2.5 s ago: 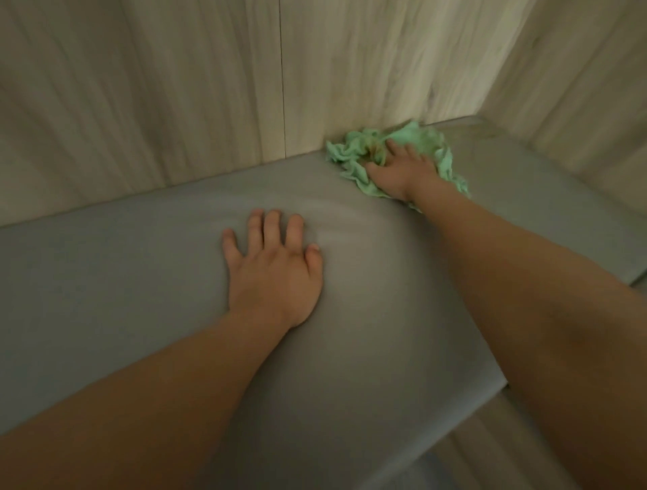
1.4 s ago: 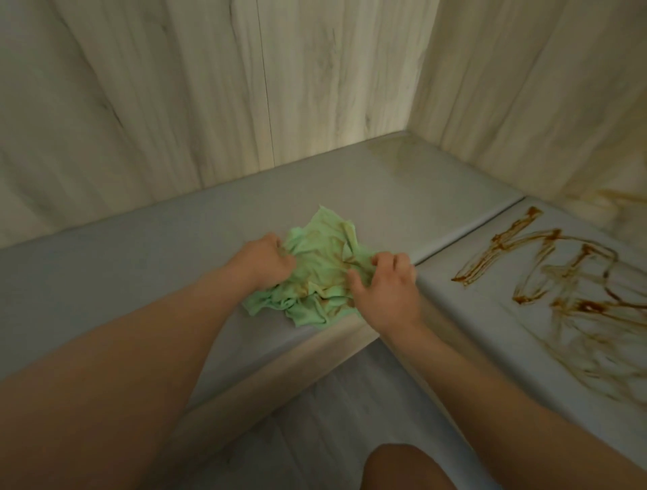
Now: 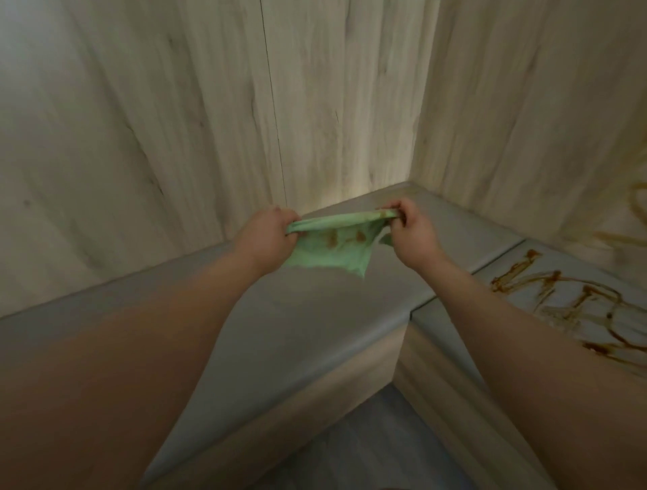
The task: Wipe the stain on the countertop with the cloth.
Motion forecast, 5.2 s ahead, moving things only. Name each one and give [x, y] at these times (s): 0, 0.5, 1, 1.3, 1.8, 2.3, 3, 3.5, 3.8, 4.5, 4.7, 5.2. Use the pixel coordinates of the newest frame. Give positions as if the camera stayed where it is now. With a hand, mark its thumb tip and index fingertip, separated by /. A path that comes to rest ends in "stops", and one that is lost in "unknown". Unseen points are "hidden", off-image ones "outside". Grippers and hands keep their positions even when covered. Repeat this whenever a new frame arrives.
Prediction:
green cloth: [339, 238] [350, 292] [391, 278] [398, 278] [394, 277] [457, 235] [458, 215] [415, 193] [401, 186] [379, 203] [409, 194] [413, 204]
left hand: [293, 232]/[297, 229] [284, 324]/[292, 317] [291, 301]/[291, 302] [300, 291]/[298, 291] [366, 258]/[359, 256] [371, 224]/[365, 220] [372, 224]/[365, 215] [373, 224]/[365, 216] [372, 224]/[365, 216] [370, 224]/[360, 225] stops
right hand: [396, 220]/[383, 214] [322, 297]/[336, 277] [371, 289]/[379, 261] [369, 284]/[388, 255] [371, 281]/[391, 257] [433, 232]/[469, 224] [442, 203]/[465, 204] [410, 192]/[418, 183] [391, 180]/[399, 184] [379, 202]/[377, 195] [395, 193]/[405, 191] [401, 207]/[407, 203]

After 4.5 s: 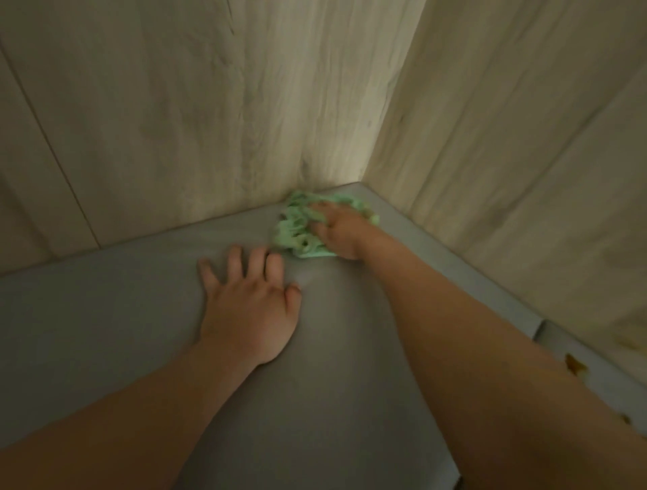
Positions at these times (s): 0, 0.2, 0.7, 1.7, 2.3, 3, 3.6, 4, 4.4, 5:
green cloth: [315, 222] [367, 209] [375, 234] [352, 208] [363, 213] [411, 310] [402, 270] [361, 416] [288, 258] [306, 253]
left hand: [293, 283]/[273, 272] [294, 280]/[275, 262] [293, 284]/[272, 270] [294, 282]/[273, 274] [296, 281]/[276, 265] [293, 284]/[274, 270] [293, 281]/[275, 266] [229, 318]/[222, 286] [111, 331]/[106, 291] [110, 332]/[104, 296]
right hand: [315, 223]/[313, 206] [345, 208]/[358, 201] [355, 239]/[362, 227] [318, 210]/[335, 193] [343, 211]/[366, 199] [372, 329]/[386, 282] [379, 280]/[396, 246] [352, 444]/[365, 335] [231, 267]/[275, 222] [257, 265]/[289, 233]

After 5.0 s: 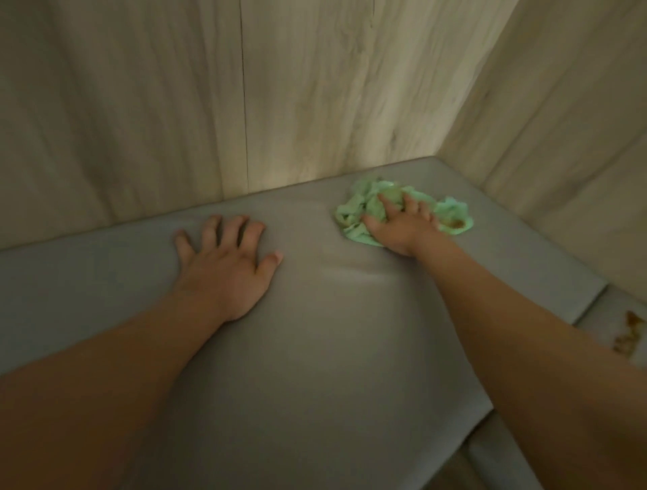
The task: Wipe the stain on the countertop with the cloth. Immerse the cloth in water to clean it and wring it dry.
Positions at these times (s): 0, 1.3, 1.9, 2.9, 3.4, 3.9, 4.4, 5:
green cloth: [396, 209] [280, 295] [146, 301] hidden hidden hidden hidden hidden
left hand: [275, 247]/[260, 226] [170, 310]/[159, 276] outside unknown
right hand: [360, 215]/[380, 193] [239, 327]/[268, 262] [35, 344]/[119, 279] unknown

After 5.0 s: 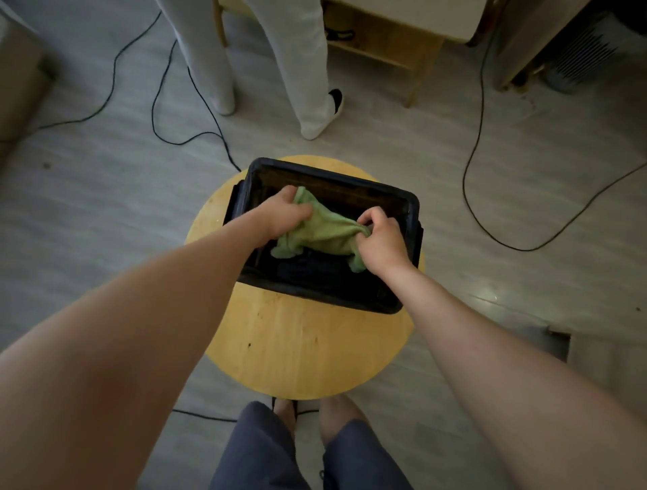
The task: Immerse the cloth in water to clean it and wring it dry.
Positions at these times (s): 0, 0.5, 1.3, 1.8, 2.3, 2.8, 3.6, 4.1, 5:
green cloth: [323, 230] [305, 245] [315, 237] [286, 231] [315, 245] [289, 226] [303, 245] [314, 232] [297, 236]
left hand: [314, 211]/[302, 195] [299, 228]/[303, 241] [303, 221]/[289, 216] [298, 212]/[302, 228] [302, 215]/[307, 224] [290, 229]/[291, 230] [296, 216]/[311, 231] [314, 204]/[308, 205] [302, 219]/[311, 227]
right hand: [361, 229]/[359, 222] [333, 237]/[340, 238] [342, 224]/[354, 220] [282, 206]/[278, 237] [345, 227]/[355, 229] [283, 209]/[276, 238] [310, 222]/[303, 236] [337, 217]/[331, 232] [297, 212]/[295, 235]

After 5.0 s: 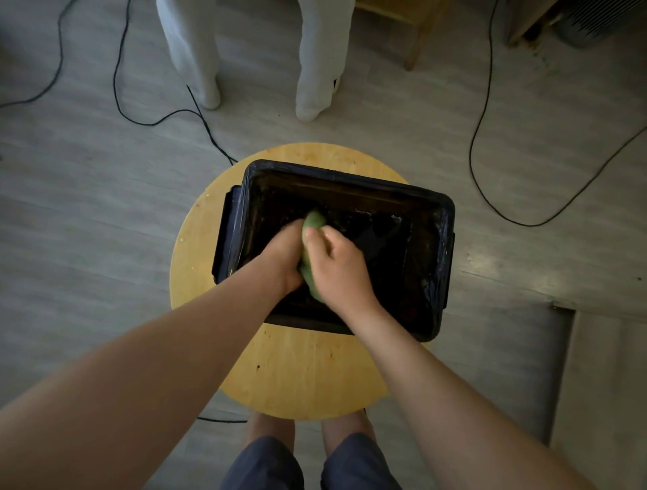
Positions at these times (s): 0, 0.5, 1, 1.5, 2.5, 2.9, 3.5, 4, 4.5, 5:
green cloth: [310, 255] [332, 251] [309, 243] [328, 249] [338, 244] [351, 255] [337, 232] [326, 259] [345, 242] [335, 238]
left hand: [312, 229]/[324, 241] [312, 231]/[318, 233] [318, 240]/[321, 247] [309, 235]/[314, 241] [313, 253]/[310, 212] [352, 274]/[358, 218] [333, 226]/[356, 220] [341, 211]/[354, 242] [348, 264]/[352, 245] [350, 262]/[353, 246]
right hand: [310, 230]/[310, 257] [364, 213]/[369, 222] [311, 226]/[304, 254] [367, 222]/[366, 234] [370, 231]/[370, 233] [356, 224]/[347, 240] [359, 206]/[355, 217] [351, 247]/[342, 213] [368, 234]/[359, 221] [361, 256]/[351, 201]

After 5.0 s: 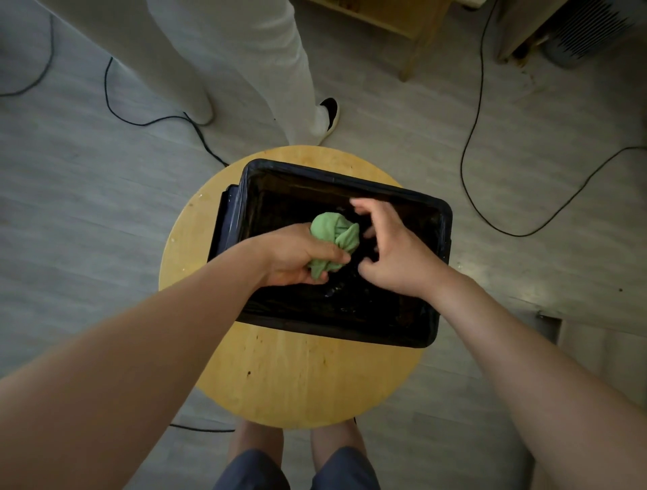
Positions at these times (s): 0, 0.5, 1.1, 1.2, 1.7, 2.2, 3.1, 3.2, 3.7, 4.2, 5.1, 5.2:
green cloth: [333, 240] [341, 264] [343, 251] [342, 257] [347, 251] [345, 251] [343, 256] [345, 257] [324, 260] [542, 379] hidden hidden
left hand: [347, 265]/[351, 248] [336, 286]/[329, 280] [348, 280]/[339, 273] [348, 286]/[343, 282] [343, 273]/[326, 271] [335, 281]/[329, 271] [333, 262]/[326, 258] [334, 261]/[329, 251] [312, 266]/[307, 252] [561, 400]/[529, 392] unknown
right hand: [359, 259]/[349, 204] [341, 267]/[347, 253] [348, 272]/[341, 219] [350, 276]/[334, 220] [359, 252]/[354, 239] [340, 272]/[339, 223] [355, 262]/[355, 268] [355, 263]/[354, 271] [337, 274]/[335, 273] [534, 403]/[551, 353] unknown

